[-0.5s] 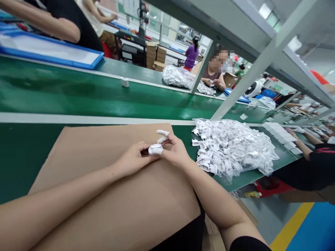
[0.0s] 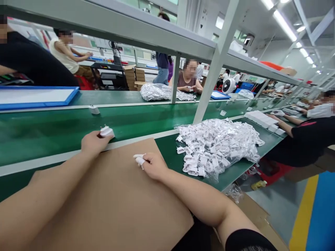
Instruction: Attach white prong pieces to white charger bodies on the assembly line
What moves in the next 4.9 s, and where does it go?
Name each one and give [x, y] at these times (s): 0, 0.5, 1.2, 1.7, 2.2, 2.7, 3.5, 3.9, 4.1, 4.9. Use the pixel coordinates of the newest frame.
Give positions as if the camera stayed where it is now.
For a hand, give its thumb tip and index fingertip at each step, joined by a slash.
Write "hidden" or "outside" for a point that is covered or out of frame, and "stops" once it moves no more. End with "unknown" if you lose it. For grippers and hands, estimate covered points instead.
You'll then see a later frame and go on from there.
white charger body: [108, 134] outside outside outside outside outside outside outside hidden hidden
white prong piece: [105, 130] [79, 134] [79, 134] [79, 134] [79, 134] [79, 134] hidden hidden hidden hidden
white charger body: hidden [151, 123] [151, 123] [151, 123] [151, 123] [151, 123] [151, 123] [151, 123] [151, 123] [133, 162]
white prong piece: hidden hidden hidden hidden hidden hidden hidden [162, 143] [159, 144] [145, 149]
left hand: [118, 134]/[110, 135] [132, 167]/[138, 160] [130, 171]/[136, 163] [128, 178]/[123, 178] [132, 174]/[138, 166] [131, 176]/[136, 168] [133, 171]/[137, 168] [140, 142]/[139, 136] [145, 134]/[143, 121] [144, 165]/[142, 157]
right hand: [137, 160]/[141, 169] [135, 165]/[121, 168] [126, 168]/[125, 180] [120, 176]/[136, 181] [122, 179]/[137, 183] [126, 178]/[137, 184] [175, 146]/[174, 141] [163, 147]/[160, 142] [144, 169]/[150, 162] [150, 153]/[147, 142]

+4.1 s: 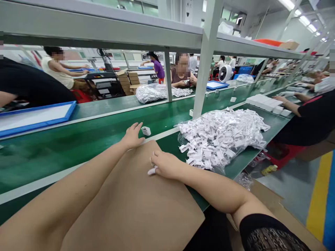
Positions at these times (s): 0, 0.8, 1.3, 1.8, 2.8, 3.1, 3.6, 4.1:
white charger body: [146, 130] [132, 169] [121, 175] [118, 178] [107, 144] [108, 142] [92, 149] [92, 149]
white prong piece: [155, 147] [139, 155] [123, 171] [128, 172] [101, 142] [105, 140] [87, 146] [87, 146]
white charger body: [192, 112] [192, 112] [192, 112] [192, 112] [192, 112] [192, 112] [151, 128] [133, 147]
white prong piece: hidden hidden hidden hidden hidden [165, 151] [150, 170] [156, 153]
left hand: [145, 137]/[142, 125] [148, 169]/[145, 161] [147, 172]/[146, 173] [146, 173]/[145, 174] [121, 142]/[115, 146] [115, 133]/[108, 140] [152, 135]/[154, 125] [144, 147]/[141, 144]
right hand: [149, 172]/[153, 165] [151, 156]/[148, 146] [147, 167]/[137, 164] [151, 167]/[145, 172] [181, 151]/[176, 149] [168, 154]/[162, 148] [152, 172]/[146, 170] [151, 153]/[157, 142]

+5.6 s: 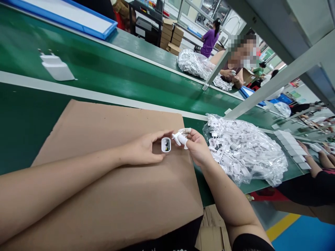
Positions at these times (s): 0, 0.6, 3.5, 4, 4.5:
white charger body: [166, 144] [167, 145] hidden [104, 78] [104, 78]
white prong piece: [178, 138] [168, 141] hidden [98, 67] [98, 67]
white charger body: [228, 112] [228, 112] [228, 112] [228, 112] [190, 100]
white prong piece: hidden hidden hidden [178, 147] [195, 129]
left hand: [169, 156]/[174, 133] [172, 150]/[170, 146] unknown
right hand: [176, 137]/[180, 133] [178, 145]/[172, 142] unknown

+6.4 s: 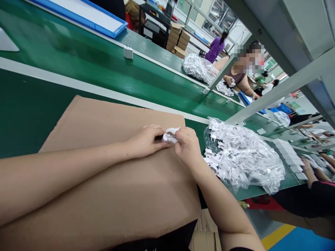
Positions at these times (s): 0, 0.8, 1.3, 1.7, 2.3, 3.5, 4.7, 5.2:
white charger body: [168, 138] [168, 137] [168, 138] [168, 141] [170, 140] [149, 90] [149, 81] [149, 81]
white prong piece: [170, 135] [184, 143] [186, 146] [186, 142] [189, 143] [153, 86] [118, 46] [118, 46]
white prong piece: hidden hidden hidden hidden hidden [182, 138] [170, 146] [166, 147]
left hand: [172, 143]/[167, 141] [173, 145]/[170, 140] [174, 146]/[169, 141] [169, 131]/[168, 140] [167, 134]/[170, 127] [156, 97]/[144, 92] [170, 144]/[165, 141] [169, 144]/[163, 144]
right hand: [178, 141]/[169, 136] [179, 136]/[179, 123] [178, 142]/[173, 134] [178, 141]/[174, 134] [175, 141]/[173, 134] [185, 145]/[182, 134] [171, 152]/[169, 138] [168, 153]/[165, 139]

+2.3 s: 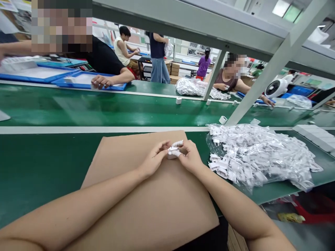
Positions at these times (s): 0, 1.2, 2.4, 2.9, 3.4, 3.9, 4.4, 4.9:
white charger body: [172, 153] [152, 119] [138, 117] stops
white prong piece: [173, 149] [150, 115] [117, 108] stops
white charger body: [223, 120] [223, 120] [223, 120] [223, 120] [223, 120] [223, 120] [173, 119] [174, 154]
white prong piece: hidden [188, 150] [178, 159] [175, 161] [179, 154] [184, 152] [193, 143] [183, 145]
left hand: [168, 149]/[171, 142] [156, 122]/[146, 121] [171, 156]/[169, 155] [171, 156]/[167, 158] [171, 152]/[168, 155] [171, 131]/[166, 129] [175, 118]/[171, 119] [176, 159]/[175, 149]
right hand: [177, 153]/[173, 147] [187, 154]/[182, 146] [176, 164]/[171, 152] [174, 166]/[168, 153] [177, 155]/[171, 150] [186, 157]/[181, 152] [183, 146]/[185, 143] [180, 146]/[181, 145]

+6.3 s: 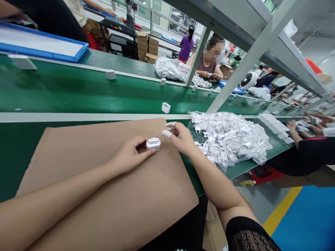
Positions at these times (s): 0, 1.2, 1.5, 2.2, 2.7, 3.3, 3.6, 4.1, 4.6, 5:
white charger body: [153, 145] [106, 104] [106, 104] [106, 104] [106, 104] [106, 104] [106, 104] [106, 104] [106, 104] hidden
white prong piece: [153, 140] [101, 98] [101, 98] [101, 98] [101, 98] [101, 98] [101, 98] [101, 98] [101, 98] hidden
white charger body: [166, 107] [151, 109] [152, 132] [147, 143] [145, 143] [144, 143] [145, 144] [141, 144] [127, 110] [104, 101]
white prong piece: hidden [168, 144] [173, 133] [144, 138] [146, 140] [144, 140] [145, 140] [141, 141] [125, 106] [100, 96]
left hand: [157, 149]/[154, 142] [155, 112]/[152, 108] [158, 136]/[154, 133] [158, 146]/[154, 147] [157, 147]/[155, 145] [158, 147]/[155, 146] [157, 148]/[154, 147] [157, 147]/[153, 147] [134, 115]/[129, 113] [119, 102]/[89, 89]
right hand: [166, 134]/[166, 126] [165, 155]/[163, 149] [168, 130]/[168, 132] [159, 135]/[156, 136] [157, 142]/[156, 142] [162, 141]/[162, 144] [163, 140]/[160, 143] [161, 141]/[156, 139] [160, 136]/[157, 136] [157, 145]/[153, 156]

